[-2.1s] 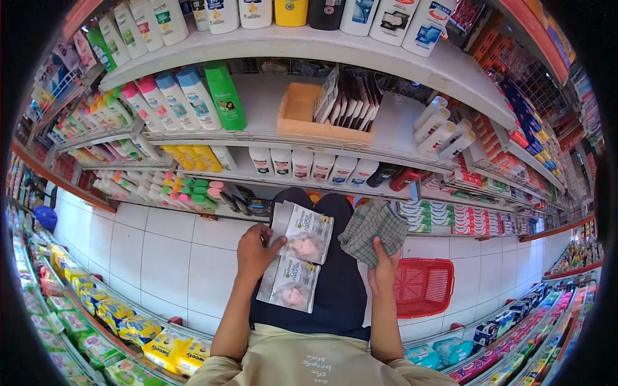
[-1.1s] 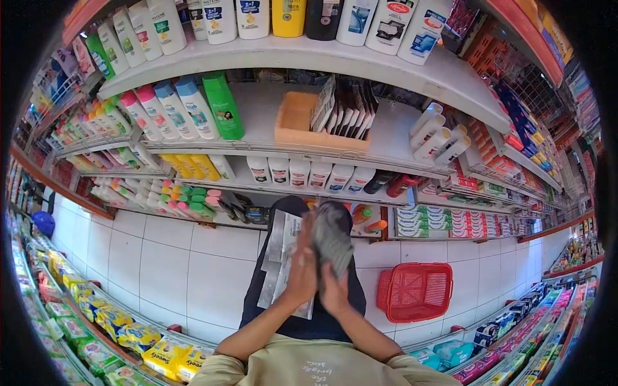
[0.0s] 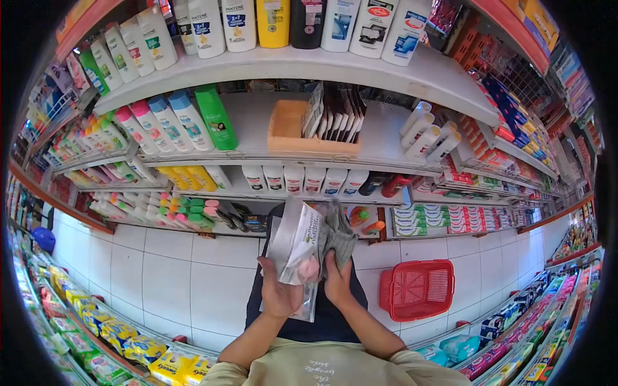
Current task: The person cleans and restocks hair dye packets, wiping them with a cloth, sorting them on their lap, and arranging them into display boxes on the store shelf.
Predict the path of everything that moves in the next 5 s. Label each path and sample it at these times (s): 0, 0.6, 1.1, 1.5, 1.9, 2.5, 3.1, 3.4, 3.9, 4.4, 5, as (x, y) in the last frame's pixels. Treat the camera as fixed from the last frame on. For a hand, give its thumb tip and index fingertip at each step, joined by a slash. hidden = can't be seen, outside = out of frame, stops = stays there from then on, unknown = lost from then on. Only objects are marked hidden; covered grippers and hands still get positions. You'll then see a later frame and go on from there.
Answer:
green checked cloth: (337, 234) (360, 232) (313, 265) (324, 256) (309, 255) (331, 230) (346, 230) (359, 228) stops
silver hair dye packet: (297, 243) (310, 244) (311, 225) (327, 232) (299, 236) (294, 227) (283, 217) (256, 182) (283, 109) (302, 113) (310, 116)
left hand: (257, 259)/(289, 235) (264, 241)/(285, 226) (289, 251)/(300, 235) (306, 264)/(309, 248) (294, 261)/(300, 244) (264, 243)/(287, 223) (245, 236)/(267, 214) (260, 204)/(247, 181) (262, 99)/(262, 93) (289, 76)/(287, 78) (303, 97)/(299, 85)
right hand: (322, 259)/(317, 253) (360, 243)/(345, 235) (318, 281)/(316, 256) (323, 276)/(319, 258) (315, 279)/(319, 244) (325, 253)/(321, 243) (355, 235)/(351, 223) (375, 233)/(370, 222) (381, 237)/(377, 229) stops

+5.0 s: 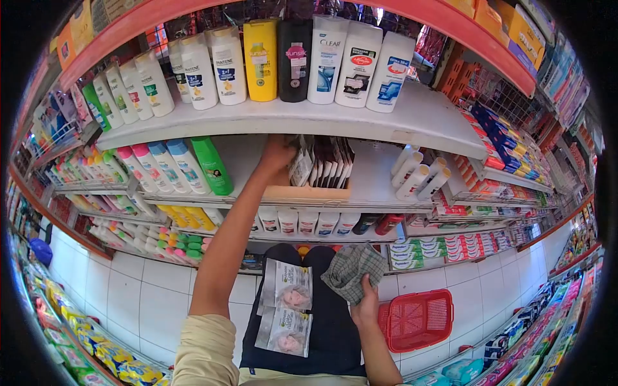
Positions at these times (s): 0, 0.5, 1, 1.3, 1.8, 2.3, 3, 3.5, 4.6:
green checked cloth: (354, 271) (352, 272) (349, 272) (347, 273) (355, 276) (359, 275) (333, 292) (338, 280) (327, 284)
silver hair dye packet: (289, 285) (289, 285) (289, 285) (289, 285) (289, 285) (288, 286) (307, 283) (309, 287) (293, 284)
left hand: (295, 144)/(291, 131) (314, 171)/(296, 144) (311, 197)/(298, 145) (311, 198)/(300, 145) (312, 195)/(292, 149) (274, 291)/(264, 283) (311, 300)/(303, 294) (308, 304)/(307, 281) (266, 300)/(295, 285)
right hand: (367, 275)/(364, 267) (366, 274)/(362, 267) (363, 275)/(358, 268) (360, 275)/(356, 268) (368, 278)/(365, 270) (374, 277)/(370, 268) (317, 311)/(320, 295) (323, 300)/(319, 290) (321, 302)/(326, 284)

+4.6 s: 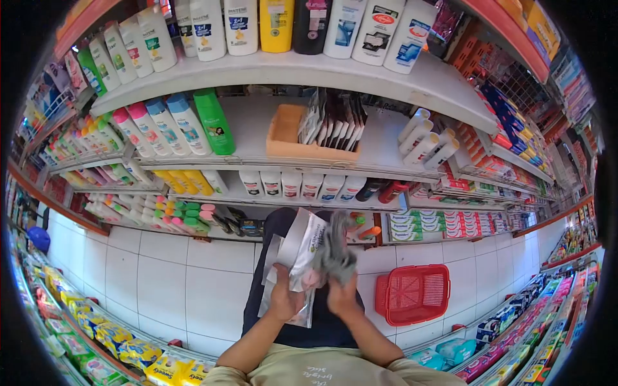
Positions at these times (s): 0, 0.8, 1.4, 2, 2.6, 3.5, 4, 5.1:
green checked cloth: (335, 249) (329, 254) (324, 249) (312, 266) (348, 271) (385, 240) (384, 238) (378, 238)
silver hair dye packet: (303, 247) (299, 242) (304, 264) (284, 248) (275, 249) (279, 114) (286, 103) (289, 108)
left hand: (272, 266)/(301, 250) (304, 234)/(295, 217) (266, 273)/(306, 238) (226, 250)/(282, 218) (247, 240)/(255, 220) (272, 106)/(259, 108) (286, 99)/(275, 89) (285, 109)/(280, 113)
right hand: (329, 268)/(333, 249) (321, 275)/(313, 263) (312, 284)/(308, 262) (307, 288)/(307, 254) (357, 291)/(350, 268) (400, 251)/(392, 233) (398, 249)/(389, 233) (394, 249)/(384, 232)

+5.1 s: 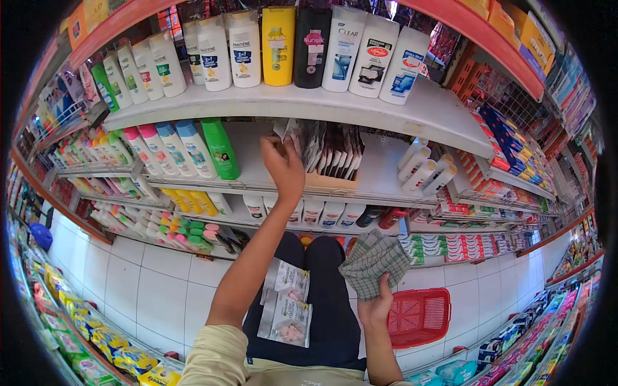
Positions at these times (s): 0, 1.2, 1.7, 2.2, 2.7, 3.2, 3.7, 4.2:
silver hair dye packet: (291, 138) (306, 147) stops
left hand: (286, 139)/(282, 143) (299, 182)/(302, 128) (309, 175)/(304, 123) (309, 173)/(303, 126) (311, 173)/(305, 128) (303, 175)/(300, 133) (306, 177)/(307, 129) (305, 179)/(304, 127)

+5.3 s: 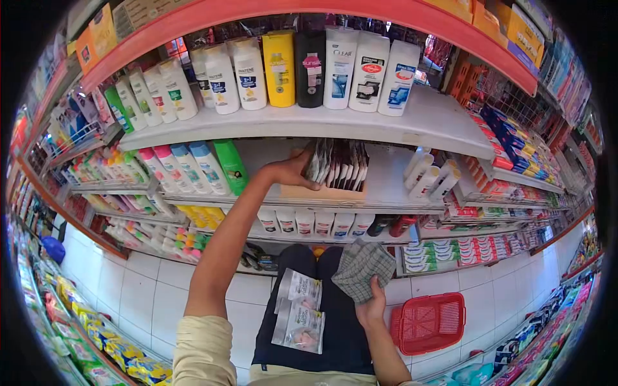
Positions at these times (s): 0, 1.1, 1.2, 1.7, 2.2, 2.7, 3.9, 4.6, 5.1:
green checked cloth: (363, 269) (369, 275) (369, 276) (347, 281) (346, 301) (333, 294) (319, 297) (304, 327) (375, 284)
silver hair dye packet: (300, 290) (297, 286) (296, 284) (311, 279) (322, 278) (322, 272) (301, 276) (274, 277) (277, 239)
left hand: (318, 191)/(317, 144) (292, 290)/(286, 289) (291, 286)/(285, 287) (310, 283)/(300, 274) (334, 313)/(323, 271) (315, 310)/(315, 288) (285, 288)/(298, 266) (271, 278)/(287, 264) (249, 238)/(251, 233)
right hand: (375, 277)/(371, 264) (380, 282)/(378, 271) (379, 282)/(376, 270) (338, 302)/(342, 285) (335, 324)/(333, 305) (329, 322)/(321, 305) (317, 326)/(311, 312) (316, 349)/(300, 333) (394, 298)/(386, 277)

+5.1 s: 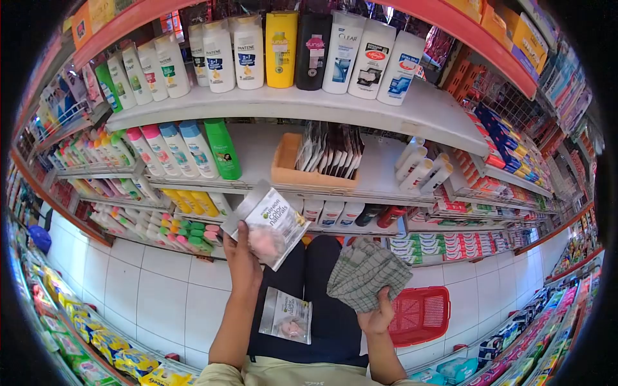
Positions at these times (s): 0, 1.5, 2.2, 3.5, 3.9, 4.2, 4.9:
green checked cloth: (367, 274) (362, 271) (362, 272) (359, 270) (359, 270) (358, 270) (352, 271)
silver hair dye packet: (267, 225) (276, 131) (279, 137) (297, 144) (295, 149) (294, 152) (286, 148)
left hand: (238, 223)/(240, 218) (273, 123)/(266, 118) (275, 135)/(270, 142) (293, 139)/(289, 125) (294, 139)/(290, 119) (296, 138)/(293, 122) (279, 134)/(273, 120)
right hand: (386, 289)/(378, 267) (378, 282)/(374, 265) stops

